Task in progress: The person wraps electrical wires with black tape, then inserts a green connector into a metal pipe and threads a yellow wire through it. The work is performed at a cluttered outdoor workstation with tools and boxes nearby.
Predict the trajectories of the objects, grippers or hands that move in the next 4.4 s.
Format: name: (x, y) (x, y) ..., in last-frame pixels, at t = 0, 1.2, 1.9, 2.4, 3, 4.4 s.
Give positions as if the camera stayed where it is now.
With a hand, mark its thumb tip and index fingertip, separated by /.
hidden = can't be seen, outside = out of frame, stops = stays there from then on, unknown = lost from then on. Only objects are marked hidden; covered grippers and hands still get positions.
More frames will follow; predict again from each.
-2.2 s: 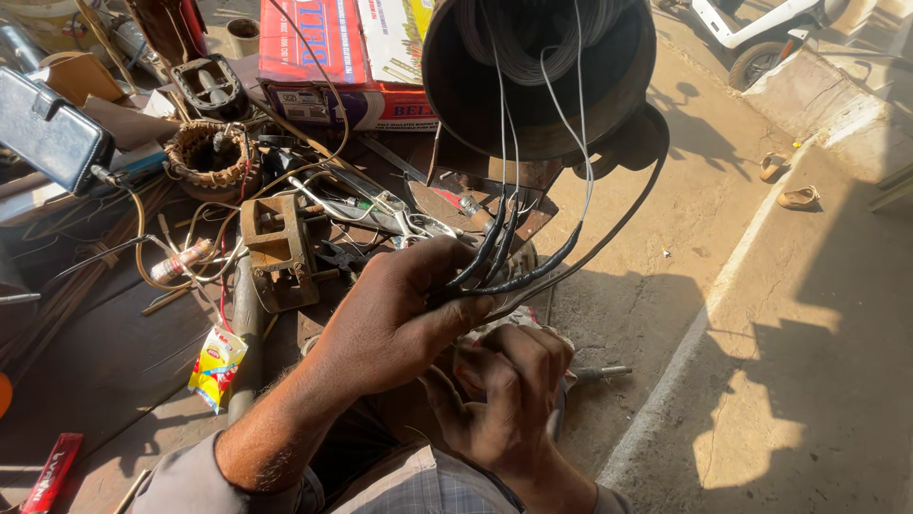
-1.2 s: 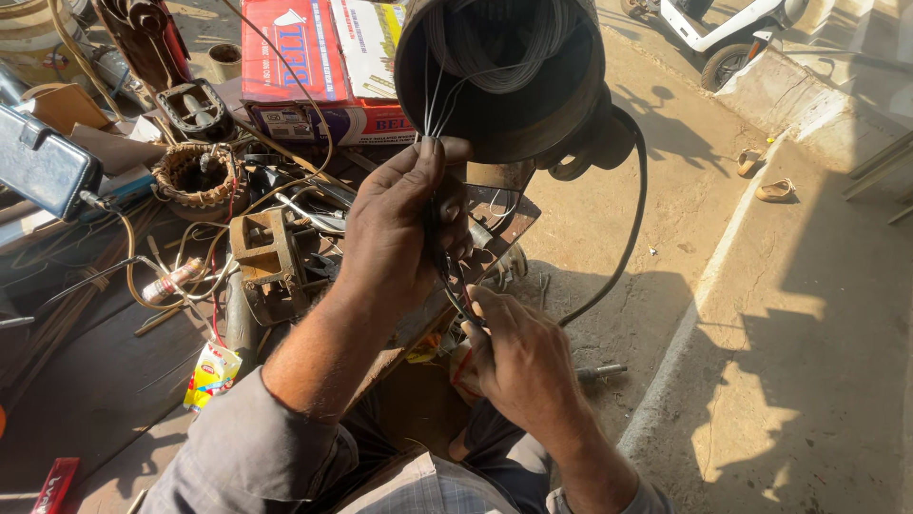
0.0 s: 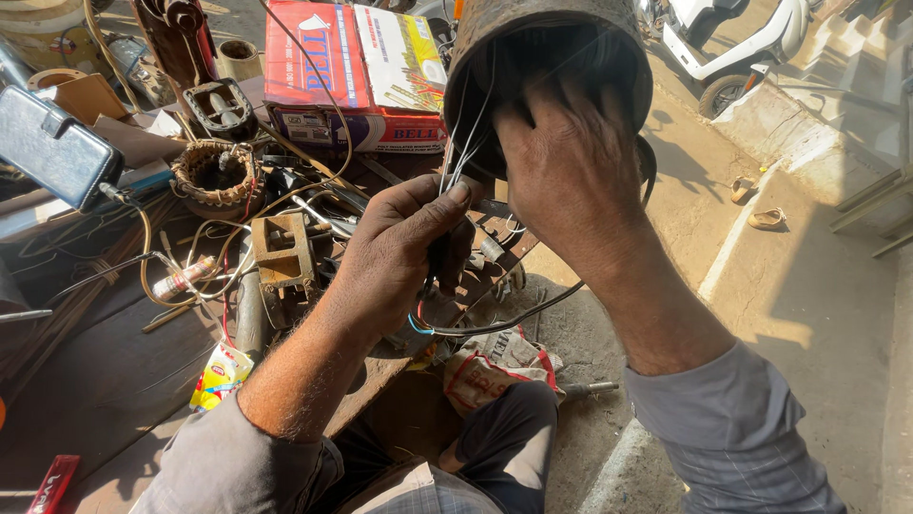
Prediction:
black cable with red, blue and yellow wires: (435, 328) (504, 283) (617, 245) (719, 201) (723, 167) (724, 156)
left hand: (462, 184)/(475, 216) (487, 189)/(499, 182) (492, 170)/(512, 157) (478, 164)/(476, 162) (518, 131)/(513, 139) (526, 140)/(521, 139)
right hand: (513, 137)/(515, 130) (494, 305)/(491, 252) (610, 259)/(607, 211) (730, 208)/(745, 197) (773, 214)/(800, 198) (747, 189)/(777, 170)

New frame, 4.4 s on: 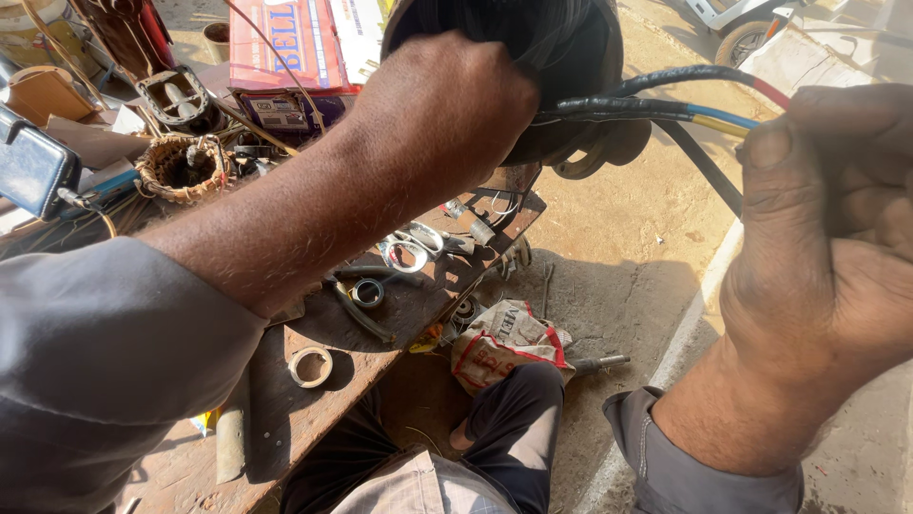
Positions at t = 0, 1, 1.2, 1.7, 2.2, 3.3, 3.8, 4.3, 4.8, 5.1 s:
black cable with red, blue and yellow wires: (713, 117) (698, 142) (693, 129) (701, 117) (614, 180) (643, 212) (510, 205) (539, 74) (534, 196) (558, 209)
left hand: (492, 111)/(487, 111) (489, 121)/(480, 123) (485, 124)/(482, 131) (504, 125)/(489, 127) (497, 65)/(501, 66) (562, 81)/(561, 39) (576, 38)/(583, 1) (519, 98)/(515, 9) (489, 34)/(515, 6) (513, 42)/(521, 4)
right hand: (734, 158)/(772, 131) (720, 196)/(753, 195) (697, 192)/(722, 190) (729, 162)/(788, 130) (592, 232)/(623, 195) (454, 156)/(474, 129) (547, 79)/(640, 24) (557, 20)/outside outside/(620, 9) outside/(646, 0)

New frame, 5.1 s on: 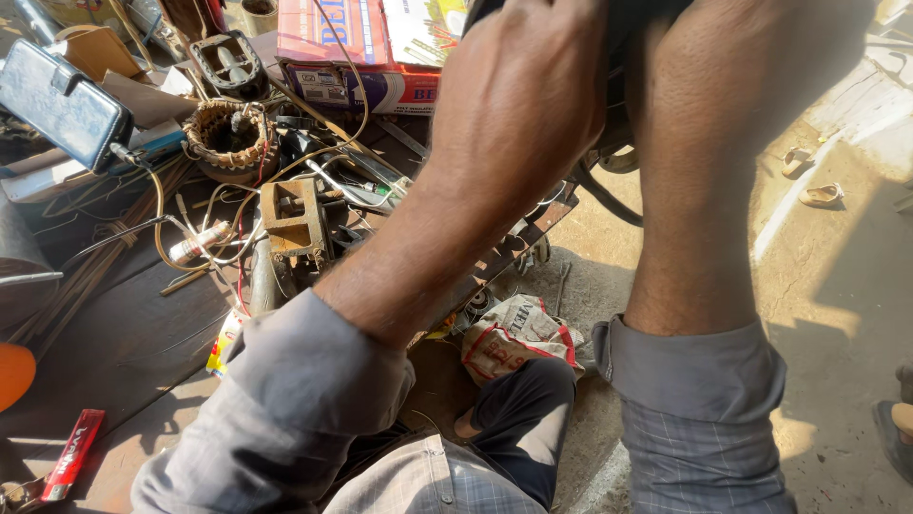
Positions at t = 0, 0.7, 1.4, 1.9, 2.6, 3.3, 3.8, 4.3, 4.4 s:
black cable with red, blue and yellow wires: (602, 197) (635, 132) (642, 134) (654, 133) (626, 136) (648, 147) (620, 128) (628, 173) (622, 174)
left hand: (580, 24)/outside (570, 87)/(565, 84) (557, 113)/(551, 109) (576, 89)/(576, 66) (555, 80)/(559, 63) unknown
right hand: outside (716, 8)/(709, 16) (724, 24)/(707, 31) (716, 21)/(703, 26) (705, 29)/(699, 32) (702, 45)/(706, 41) (719, 1)/outside (730, 4)/outside (727, 2)/outside

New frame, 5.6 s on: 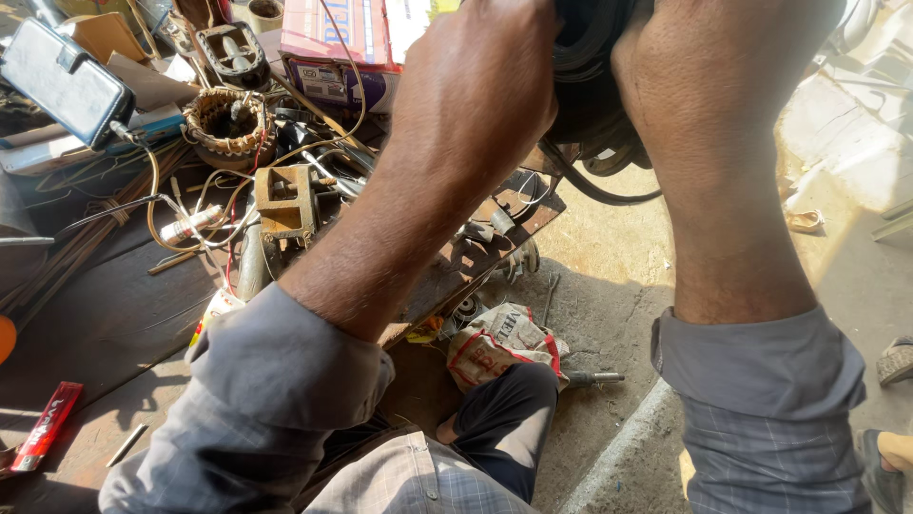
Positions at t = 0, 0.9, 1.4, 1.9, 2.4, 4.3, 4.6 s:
thin yellow binding strip: hidden hidden hidden hidden hidden (599, 438) (623, 410)
left hand: (525, 36)/(534, 15) (422, 442)/(422, 416) (433, 327)/(414, 326) (394, 293)/(375, 295) (407, 276)/(397, 284) (370, 383)/(373, 411) (412, 429)/(392, 387)

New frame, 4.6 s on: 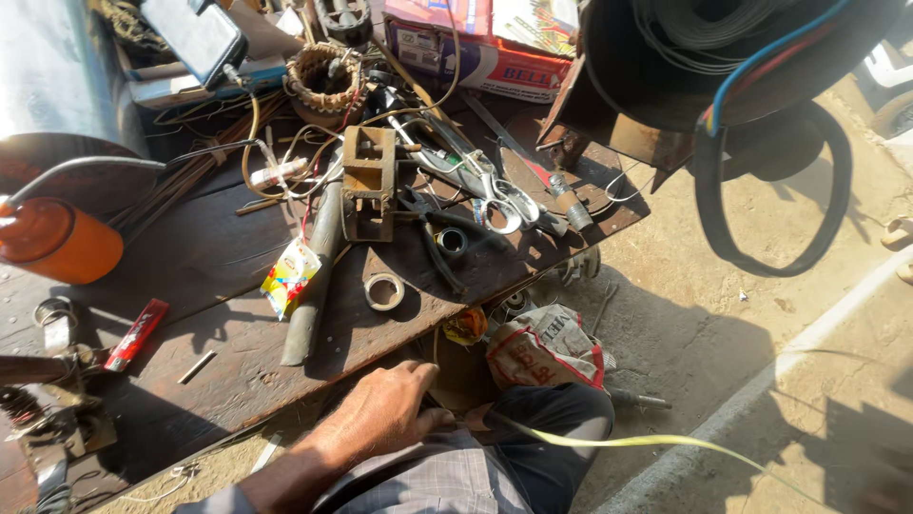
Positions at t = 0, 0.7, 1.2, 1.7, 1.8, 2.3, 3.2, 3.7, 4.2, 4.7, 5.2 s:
black cable with red, blue and yellow wires: (710, 200) (710, 200) (710, 200) (710, 200) (710, 200) (710, 200) (710, 200) (710, 200) (710, 200) (710, 200) (718, 172)
thin yellow binding strip: (671, 441) (523, 309) (519, 314) (562, 296) (563, 295) (544, 277) (602, 248) (522, 308) (515, 313) (513, 312) (587, 359)
green-handled tool: hidden hidden hidden hidden hidden (488, 171) (536, 182) outside outside outside (633, 48)
left hand: (447, 410)/(433, 365) (472, 176)/(475, 175) (465, 191)/(465, 185) (467, 175)/(460, 178) (460, 172)/(457, 175) (469, 176)/(480, 157) (529, 210)/(536, 141) (626, 32)/outside (714, 36)/outside (701, 14)/outside (618, 81)/(639, 6)
right hand: (857, 428)/(863, 407) (529, 356)/(528, 332) (540, 362)/(536, 344) (579, 349)/(571, 332) (580, 343)/(570, 326) (559, 321)/(553, 298) (565, 277)/(586, 246) (515, 331)/(521, 309) (507, 338)/(509, 326) (512, 333)/(515, 318) (675, 216)/(764, 183)

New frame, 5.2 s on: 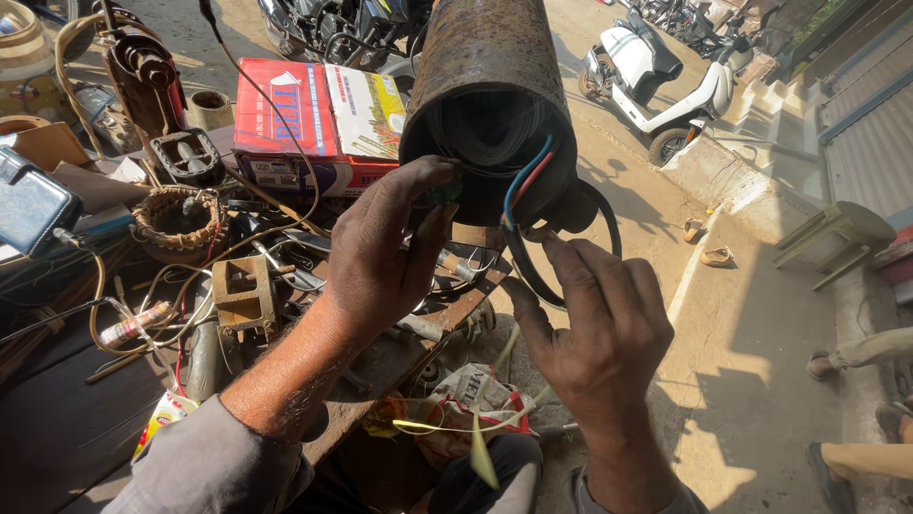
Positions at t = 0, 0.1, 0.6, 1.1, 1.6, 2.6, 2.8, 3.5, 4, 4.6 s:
black cable with red, blue and yellow wires: (522, 261) (534, 263) (621, 218) (630, 212) (553, 300) stops
thin yellow binding strip: (482, 421) (499, 407) (556, 327) (576, 328) (537, 363) (524, 398) (517, 413) (515, 403) (495, 403) (738, 254)
green-handled tool: (445, 190) (445, 189) (446, 163) (459, 193) (470, 218) (474, 206) stops
left hand: (444, 208)/(440, 164) (439, 206)/(438, 164) (446, 179)/(442, 128) (457, 197)/(471, 148) (459, 243)/(469, 220) (475, 231)/(467, 182) (492, 316)/(485, 271) (423, 386)/(429, 365) (456, 379)/(465, 350) (458, 271)/(446, 232)
right hand: (512, 290)/(556, 257) (525, 273)/(552, 260) (597, 243)/(627, 237) (610, 232)/(640, 225) (540, 316)/(564, 307) (622, 393)/(641, 361) (602, 383)/(630, 355) (630, 393)/(620, 391) (543, 416)/(541, 405) (819, 305)/(803, 279)

